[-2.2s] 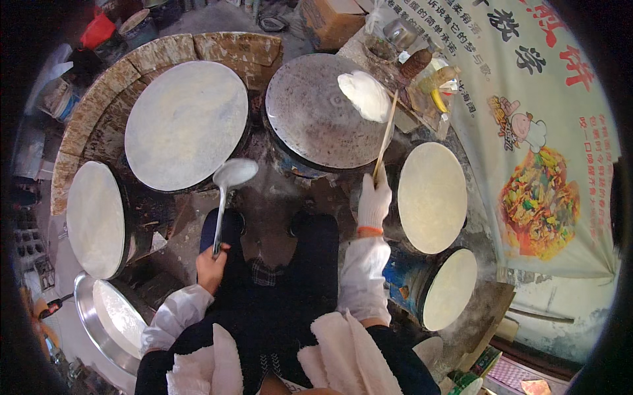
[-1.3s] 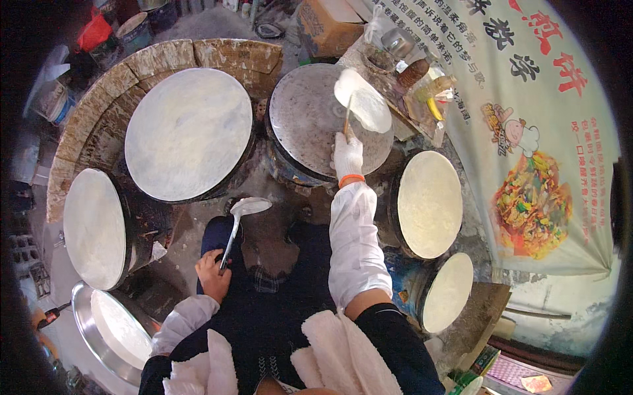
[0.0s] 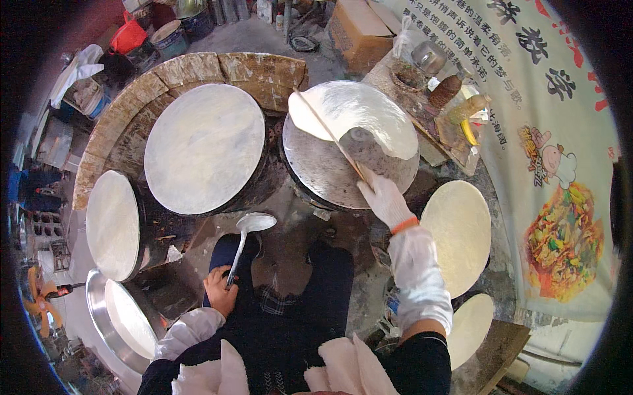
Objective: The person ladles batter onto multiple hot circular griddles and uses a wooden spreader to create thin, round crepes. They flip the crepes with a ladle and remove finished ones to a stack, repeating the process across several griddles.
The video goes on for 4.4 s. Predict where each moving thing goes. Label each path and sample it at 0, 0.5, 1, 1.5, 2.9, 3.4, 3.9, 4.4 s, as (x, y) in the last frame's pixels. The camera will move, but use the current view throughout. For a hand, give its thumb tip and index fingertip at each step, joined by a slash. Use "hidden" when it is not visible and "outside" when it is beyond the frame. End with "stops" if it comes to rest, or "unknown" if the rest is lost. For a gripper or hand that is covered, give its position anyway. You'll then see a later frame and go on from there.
metal ladle: (241, 244) (239, 243) (240, 240) (227, 238) (239, 238) (250, 237) stops
flat wooden spreader stick: (334, 140) (334, 120) (356, 160) (302, 172) (377, 207) (375, 216) (358, 212) (395, 195)
right hand: (364, 179)/(364, 163) (363, 148)/(365, 137) (379, 197)/(378, 188) (287, 205)/(289, 199) (366, 241)/(364, 233) (375, 258)/(377, 240) (376, 255)/(375, 239) (382, 229)/(396, 213)

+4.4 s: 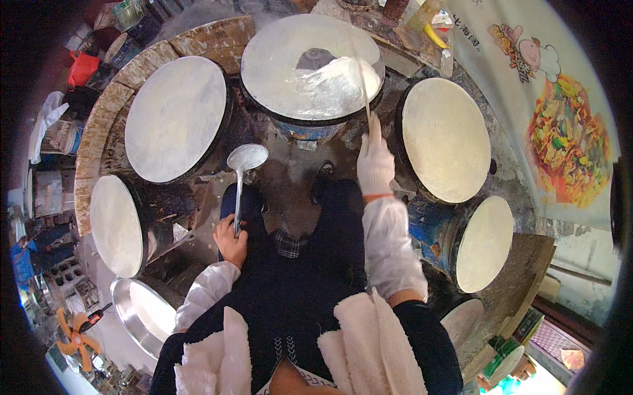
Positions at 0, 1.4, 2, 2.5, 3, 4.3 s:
metal ladle: (239, 185) (225, 147) (253, 69) (270, 96) (221, 107) (455, 337)
flat wooden spreader stick: (366, 99) (377, 108) (352, 95) (305, 94) (322, 102) (425, 356)
left hand: (242, 232)/(241, 225) (218, 189)/(231, 178) (252, 88)/(260, 87) (265, 111)/(278, 113) (214, 123)/(233, 118) (445, 339)/(442, 340)
right hand: (364, 136)/(373, 117) (365, 136)/(375, 118) (355, 108)/(357, 96) (313, 131)/(316, 119) (315, 119)/(324, 104) (399, 362)/(407, 358)

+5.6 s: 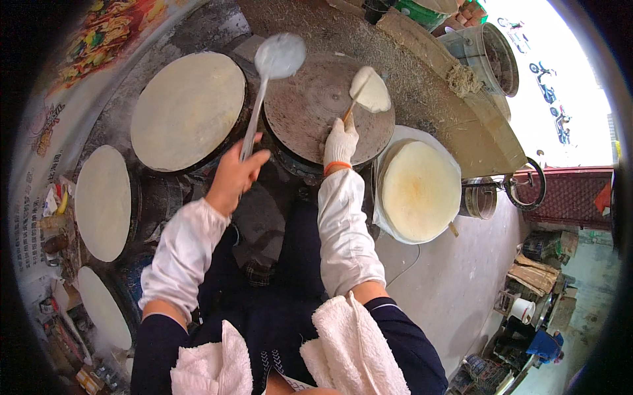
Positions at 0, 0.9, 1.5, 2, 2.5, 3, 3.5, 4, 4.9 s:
metal ladle: (258, 104) (205, 219) (204, 217) (202, 220) (200, 221) (200, 223) (199, 223) (195, 222) (194, 223)
flat wooden spreader stick: (353, 104) (363, 121) (316, 97) (315, 105) (313, 105) (301, 106) (312, 142) (274, 143) (282, 147)
left hand: (266, 153)/(262, 140) (210, 262)/(209, 254) (211, 263)/(211, 258) (210, 265)/(210, 260) (210, 265)/(209, 261) (210, 268)/(208, 263) (210, 268)/(210, 264) (206, 265)/(205, 260) (204, 266)/(202, 259)
right hand: (342, 123)/(349, 115) (355, 141)/(362, 128) (327, 130)/(331, 115) (339, 139)/(338, 125) (342, 137)/(339, 120) (337, 137)/(332, 121) (341, 186)/(341, 176) (263, 172)/(263, 168) (281, 168)/(277, 163)

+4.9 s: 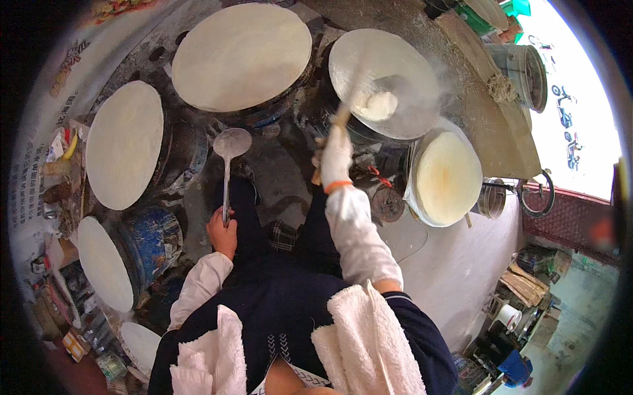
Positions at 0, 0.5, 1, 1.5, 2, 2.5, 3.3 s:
metal ladle: (226, 173) (234, 169) (237, 169) (236, 168) (236, 168) (237, 169) (245, 162)
flat wooden spreader stick: (344, 109) (402, 138) (406, 158) (393, 150) (430, 134) (439, 113) (420, 121)
left hand: (231, 220)/(229, 212) (236, 218)/(235, 211) (238, 218)/(237, 214) (238, 216)/(236, 210) (237, 217)/(236, 211) (239, 218)/(237, 212) (245, 218)/(245, 212)
right hand: (341, 128)/(335, 123) (387, 159)/(379, 157) (401, 176)/(401, 164) (409, 186)/(407, 173) (424, 153)/(433, 139) (432, 126)/(436, 117) (413, 136)/(421, 124)

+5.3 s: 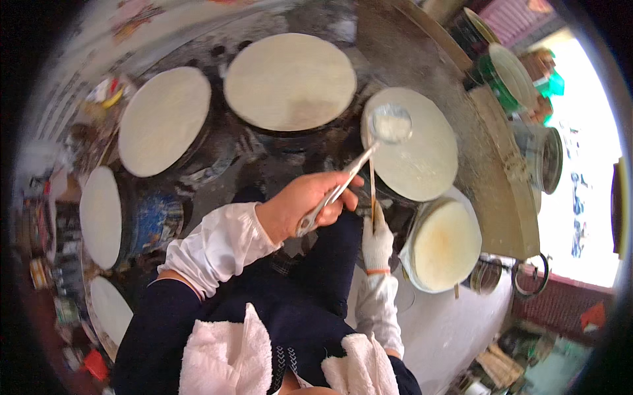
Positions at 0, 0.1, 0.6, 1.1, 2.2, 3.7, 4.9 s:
metal ladle: (353, 168) (323, 185) (180, 256) (153, 270) (110, 250) (112, 248) (134, 314)
flat wooden spreader stick: (373, 188) (379, 192) (179, 259) (151, 295) (122, 278) (145, 137) (121, 233)
left hand: (341, 172)/(358, 183) (303, 200)/(324, 209) (178, 278)/(201, 267) (163, 293)/(172, 279) (123, 273)/(128, 261) (119, 264)/(125, 252) (138, 320)/(145, 309)
right hand: (373, 214)/(386, 199) (368, 224)/(379, 208) (219, 288)/(222, 297) (178, 304)/(188, 311) (165, 178)/(170, 188) (168, 150)/(167, 137) (159, 242)/(146, 227)

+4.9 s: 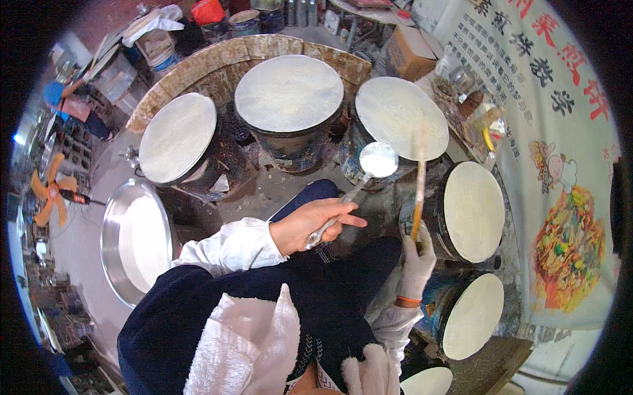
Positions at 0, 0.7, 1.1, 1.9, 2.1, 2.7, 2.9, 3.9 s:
metal ladle: (353, 193) (253, 116) (272, 93) (236, 138) (234, 169) (215, 188) (230, 181) (331, 193)
flat wooden spreader stick: (420, 188) (315, 119) (307, 117) (296, 131) (292, 132) (215, 164) (236, 160) (358, 150)
left hand: (350, 201)/(356, 210) (255, 128)/(262, 128) (277, 108)/(276, 111) (231, 152)/(243, 148) (229, 180)/(243, 179) (208, 208)/(223, 202) (216, 201)/(232, 196) (236, 136)/(257, 116)
right hand: (408, 238)/(421, 223) (332, 165)/(338, 149) (325, 154)/(331, 142) (312, 169)/(317, 154) (308, 179)/(313, 163) (258, 213)/(257, 186) (270, 212)/(273, 186) (312, 190)/(322, 192)

